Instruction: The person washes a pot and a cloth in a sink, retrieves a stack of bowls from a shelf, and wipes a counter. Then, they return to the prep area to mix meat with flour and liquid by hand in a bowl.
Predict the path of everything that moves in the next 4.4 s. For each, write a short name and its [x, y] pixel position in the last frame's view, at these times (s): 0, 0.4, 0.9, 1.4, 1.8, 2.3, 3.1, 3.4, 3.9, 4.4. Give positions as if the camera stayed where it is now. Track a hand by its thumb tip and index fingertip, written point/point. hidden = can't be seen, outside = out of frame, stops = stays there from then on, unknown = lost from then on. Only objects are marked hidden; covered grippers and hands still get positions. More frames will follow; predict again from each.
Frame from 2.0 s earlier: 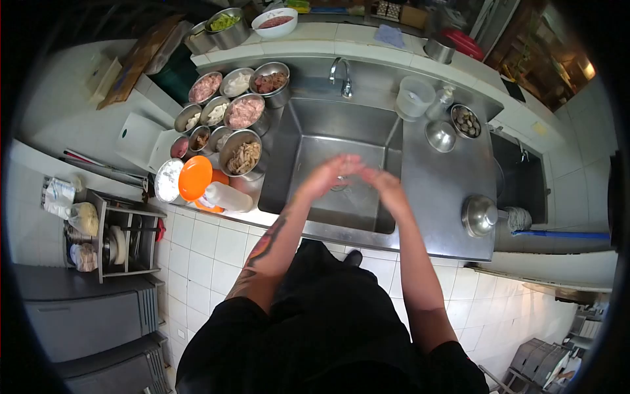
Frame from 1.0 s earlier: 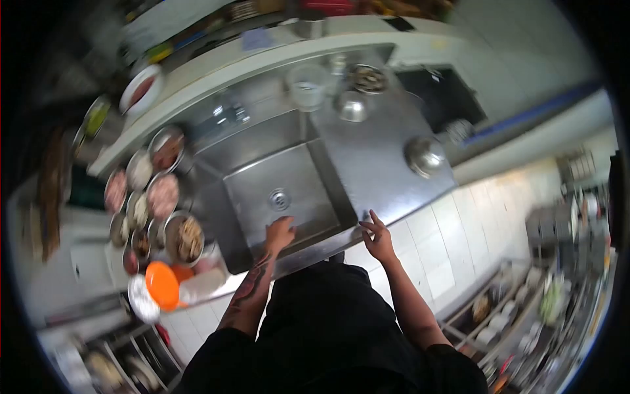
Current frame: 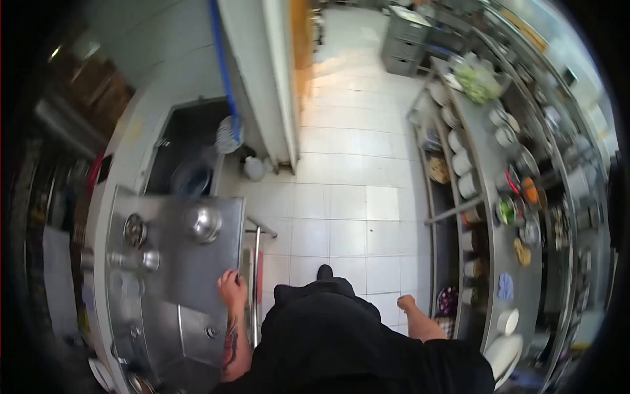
tall steel pot: outside outside outside outside outside outside [158, 336] [156, 312] [134, 292] [133, 276]
steel mixing bowl: [202, 223] [202, 223] [202, 220] [197, 218] [176, 271] [175, 283] stops
pale cooked meat pieces: outside outside outside outside outside outside [157, 336] [154, 319] [145, 305] [157, 289]
left hand: [240, 277]/[236, 269] [206, 261]/[197, 256] [186, 230]/[190, 229] [186, 227]/[188, 228] [182, 298]/[177, 290] outside [162, 353]/[162, 347] [173, 325]/[154, 323] [149, 309]/[124, 300] [149, 295]/[129, 282]
right hand: [399, 300]/[398, 298] [348, 256]/[343, 250] [201, 215]/[210, 201] [194, 208]/[207, 198] [173, 261]/[180, 262] [183, 263]/[188, 252] [156, 342]/[147, 329] [143, 304]/[143, 297] [142, 301]/[141, 297] [139, 282]/[132, 271]

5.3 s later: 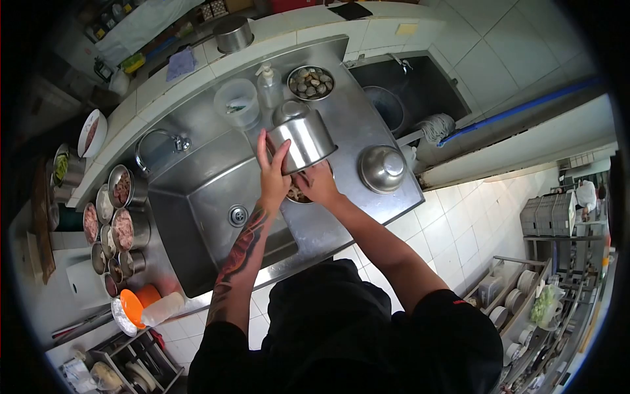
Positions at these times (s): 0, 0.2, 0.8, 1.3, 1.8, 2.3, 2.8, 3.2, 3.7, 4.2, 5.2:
tall steel pot: [301, 141] [290, 130] [293, 132] [219, 206] [216, 199] stops
steel mixing bowl: [302, 187] [302, 187] [302, 187] [302, 187] [302, 187] [302, 187] [302, 187] [302, 187] [304, 178] [182, 235] [111, 276]
pale cooked meat pieces: [298, 191] [298, 178] [298, 183] [301, 177] [301, 177] [301, 177] [301, 177] [301, 177] [310, 177] [189, 231] [111, 276]
left hand: [284, 164]/[290, 139] [276, 158]/[272, 131] [273, 160]/[264, 131] [222, 217]/[222, 214] [214, 218]/[218, 217] [189, 206]/[194, 199] [171, 188]/[177, 181] [171, 178]/[172, 174] [233, 245]/[224, 240] [151, 239]/[142, 236] [197, 251]/[190, 244]
right hand: [300, 178]/[298, 158] [305, 180]/[299, 167] [303, 175]/[299, 168] [309, 187]/[314, 162] [183, 169]/[186, 150] [178, 189]/[180, 188] [174, 193]/[172, 189] [204, 184]/[206, 181] [327, 182]/[330, 178] [207, 227]/[204, 221] [173, 212]/[173, 209]

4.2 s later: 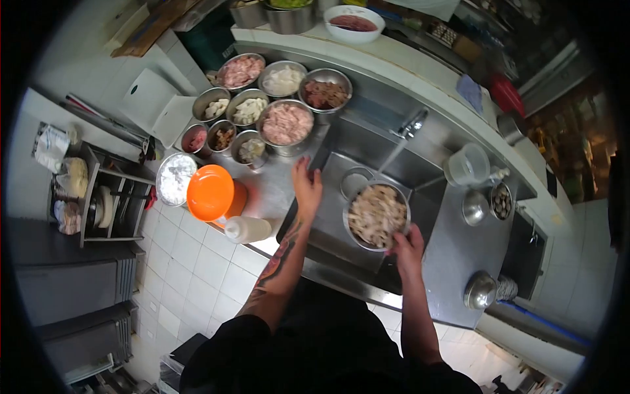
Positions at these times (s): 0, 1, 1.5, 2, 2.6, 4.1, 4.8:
tall steel pot: [356, 183] [356, 183] [356, 183] [356, 183] [360, 202] [376, 219] [392, 204]
steel mixing bowl: [377, 215] [214, 136] stops
pale cooked meat pieces: [377, 215] [214, 136] stops
blue-green dishcloth: [469, 168] [469, 168] [469, 168] [467, 163] [468, 164] hidden [388, 221]
left hand: [316, 168]/[308, 155] [328, 215]/[326, 204] [370, 164]/[375, 164] [354, 201]/[351, 195] [364, 199]/[358, 200] [379, 218]/[380, 216] [393, 212]/[398, 205]
right hand: [397, 231]/[398, 224] [348, 169]/[348, 166] [379, 177]/[378, 173] [472, 165]/[467, 158] [474, 169]/[476, 164] [394, 205]/[387, 200] [386, 214]/[391, 202]

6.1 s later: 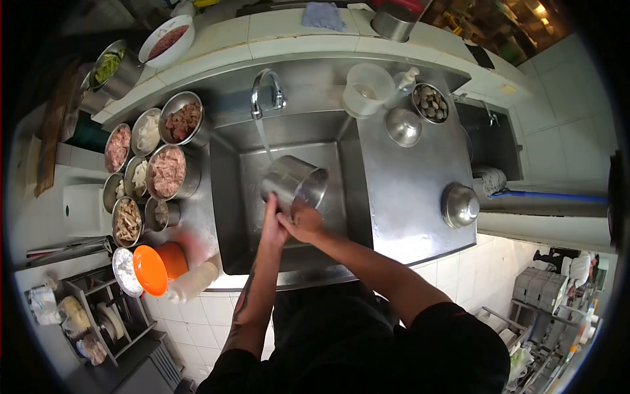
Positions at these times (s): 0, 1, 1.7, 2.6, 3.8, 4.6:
tall steel pot: [294, 183] [287, 185] [289, 184] [277, 197] [256, 162] [286, 153]
blue-green dishcloth: hidden hidden hidden [314, 222] [362, 89] [362, 89]
left hand: [268, 195]/[284, 189] [257, 192]/[273, 185] [257, 195]/[275, 192] [248, 201]/[261, 196] [264, 162]/[269, 160] [264, 148]/[271, 145]
right hand: [281, 207]/[283, 201] [266, 220]/[271, 204] [274, 192]/[273, 204] [303, 220]/[302, 214] [260, 128]/[256, 134] [258, 155]/[254, 151]

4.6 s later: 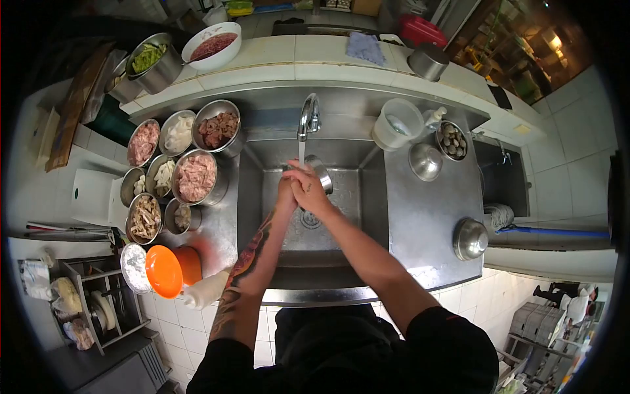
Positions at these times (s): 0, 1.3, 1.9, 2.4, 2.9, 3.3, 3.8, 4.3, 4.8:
tall steel pot: [316, 175] [303, 185] [302, 180] [301, 182] [298, 178] [301, 182] [325, 212] [375, 264] [376, 271]
left hand: [296, 168]/[303, 166] [283, 193]/[288, 193] [274, 183]/[294, 178] [269, 190]/[293, 183] [275, 189]/[297, 190] [267, 191]/[289, 185] [288, 136]/[295, 134] [306, 250]/[305, 240] [272, 307]/[273, 297]
right hand: [294, 174]/[290, 170] [297, 166]/[304, 169] [282, 205]/[290, 191] [282, 192]/[278, 191] [281, 189]/[278, 192] [281, 186]/[280, 191] [359, 207]/[349, 209] [403, 260]/[395, 253] [396, 272]/[390, 266]

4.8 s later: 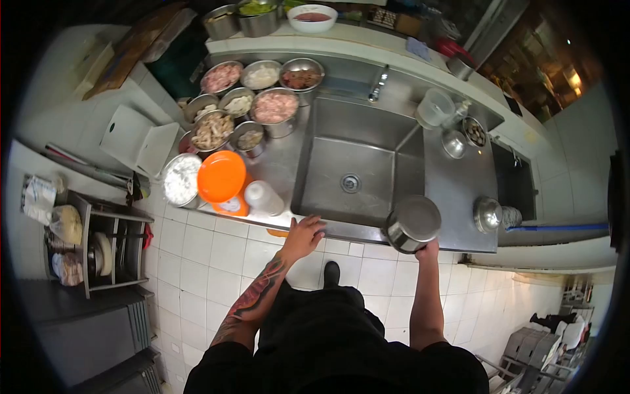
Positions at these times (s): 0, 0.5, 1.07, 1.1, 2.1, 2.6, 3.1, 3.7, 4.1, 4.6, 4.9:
tall steel pot: [411, 224] [420, 220] [124, 119] [115, 128] [53, 236] [47, 223] [47, 228] [45, 238] [50, 242] stops
stack of small steel pots: hidden hidden [46, 241] [46, 241] [46, 241] [51, 241] [48, 242] [31, 245] [38, 239] [49, 243] [49, 243]
left hand: [322, 232]/[323, 223] [185, 294]/[186, 288] [168, 339]/[175, 338] [169, 343]/[179, 342] [50, 250]/[47, 247] [54, 240]/[55, 244] [50, 241]/[50, 242] [23, 244]/[25, 247] [31, 238]/[32, 241] [47, 249]/[44, 247] [89, 288]/[87, 290]
right hand: [430, 223]/[424, 220] [431, 230]/[433, 229] [115, 83]/[126, 85] [103, 96]/[113, 100] [48, 232]/[48, 231] [43, 217]/[42, 220] [42, 222]/[42, 224] [41, 233]/[41, 236] [47, 237]/[46, 238] [56, 251]/[55, 252] [71, 260]/[73, 260]

